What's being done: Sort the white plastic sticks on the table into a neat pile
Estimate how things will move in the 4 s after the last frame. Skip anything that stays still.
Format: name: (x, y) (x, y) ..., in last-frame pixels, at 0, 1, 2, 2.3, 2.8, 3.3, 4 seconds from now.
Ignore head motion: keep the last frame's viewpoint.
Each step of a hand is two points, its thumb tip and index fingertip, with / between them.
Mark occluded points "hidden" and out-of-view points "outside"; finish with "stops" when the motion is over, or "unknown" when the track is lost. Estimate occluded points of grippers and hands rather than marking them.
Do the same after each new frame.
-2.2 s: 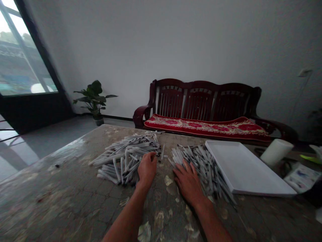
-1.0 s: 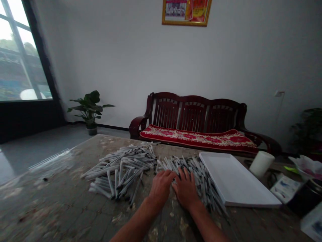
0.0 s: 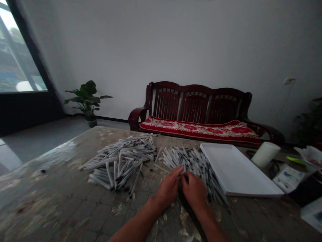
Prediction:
white plastic pen stick: (180, 174) (174, 172) (171, 171) stops
left hand: (178, 180)/(184, 169) (174, 164)/(173, 168) (174, 164)/(174, 168) (174, 164)/(174, 168) (174, 164)/(173, 168) stops

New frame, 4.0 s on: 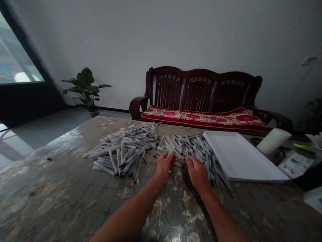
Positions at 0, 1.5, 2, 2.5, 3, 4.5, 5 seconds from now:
left hand: (176, 150)/(174, 155) (180, 155)/(181, 157) (179, 153)/(179, 157) (172, 148)/(171, 153) (175, 151)/(175, 155) (166, 150)/(167, 148) (145, 159)/(146, 156)
right hand: (187, 158)/(183, 160) (184, 163)/(179, 164) (182, 162)/(181, 170) (186, 162)/(184, 158) (185, 161)/(182, 160) (201, 159)/(201, 160) (172, 172)/(167, 164)

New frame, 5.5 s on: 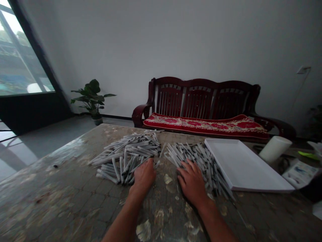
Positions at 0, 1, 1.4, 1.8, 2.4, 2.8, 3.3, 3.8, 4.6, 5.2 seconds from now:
white plastic pen stick: (142, 163) (170, 160) (169, 160) (169, 160) (172, 161) (170, 161) (164, 158) (168, 160) (181, 174) (173, 163)
left hand: (150, 169)/(152, 163) (174, 159)/(172, 159) (173, 158)/(171, 161) (174, 159)/(171, 160) (174, 159)/(171, 160) (173, 159)/(171, 162) (170, 157)/(168, 160) (173, 159)/(170, 161) (183, 168)/(187, 175) (174, 157)/(175, 160)
right hand: (181, 175)/(176, 170) (187, 169)/(183, 178) (187, 170)/(183, 172) (189, 168)/(186, 173) (187, 169)/(186, 166) (186, 169)/(184, 171) (191, 168)/(188, 163) (189, 169)/(185, 168) (191, 170)/(184, 161) (183, 172)/(180, 175)

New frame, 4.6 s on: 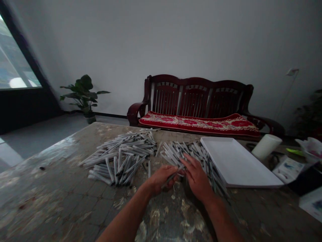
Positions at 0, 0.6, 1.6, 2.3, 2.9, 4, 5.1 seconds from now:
white plastic pen stick: (177, 173) (170, 162) hidden hidden hidden hidden hidden
white plastic pen stick: hidden hidden hidden hidden (151, 160) (168, 161) (170, 162)
left hand: (179, 167)/(183, 174) (170, 156)/(171, 159) (150, 171)/(151, 165) (143, 167)/(145, 162) (152, 162)/(154, 159) (170, 157)/(169, 162) (170, 158)/(169, 161)
right hand: (187, 169)/(180, 160) (179, 171)/(176, 174) (177, 173)/(170, 167) (172, 177)/(167, 171) (176, 174)/(171, 165) (182, 168)/(180, 166) (184, 167)/(182, 165)

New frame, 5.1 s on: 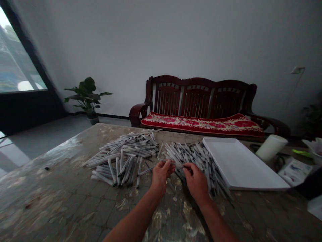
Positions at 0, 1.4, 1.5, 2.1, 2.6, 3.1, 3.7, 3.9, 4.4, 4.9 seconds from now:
white plastic pen stick: hidden hidden hidden hidden (161, 165) (177, 170) (173, 170) (167, 159) (171, 167) (166, 160)
left hand: (172, 160)/(171, 162) (165, 159)/(167, 156) (158, 158)/(161, 155) (155, 166)/(156, 165) (165, 164)/(165, 170) (175, 172)/(176, 173) (174, 170)/(176, 173) (169, 160)/(171, 160) (165, 157)/(163, 158) (168, 157)/(165, 160)
right hand: (185, 168)/(183, 166) (187, 172)/(183, 166) (176, 180)/(169, 172) (173, 182)/(168, 178) (181, 174)/(176, 166) (183, 170)/(179, 172) (187, 171)/(184, 176) (188, 168)/(184, 165) (181, 171)/(181, 179) (184, 169)/(181, 173)

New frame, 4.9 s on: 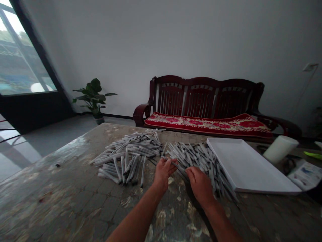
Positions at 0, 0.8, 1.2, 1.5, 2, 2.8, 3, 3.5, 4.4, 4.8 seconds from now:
left hand: (172, 157)/(169, 160) (171, 157)/(169, 161) (171, 158)/(169, 161) (170, 159)/(168, 161) (171, 157)/(168, 161) (168, 157)/(166, 160) (162, 155)/(160, 158) (171, 159)/(171, 157) (177, 179)/(180, 168) (154, 156)/(156, 153)
right hand: (188, 169)/(185, 173) (187, 169)/(184, 170) (187, 168)/(185, 172) (188, 168)/(185, 167) (188, 168)/(185, 170) (187, 168)/(185, 166) (192, 168)/(191, 169) (199, 168)/(197, 163) (184, 174)/(180, 166) (184, 174)/(180, 168)

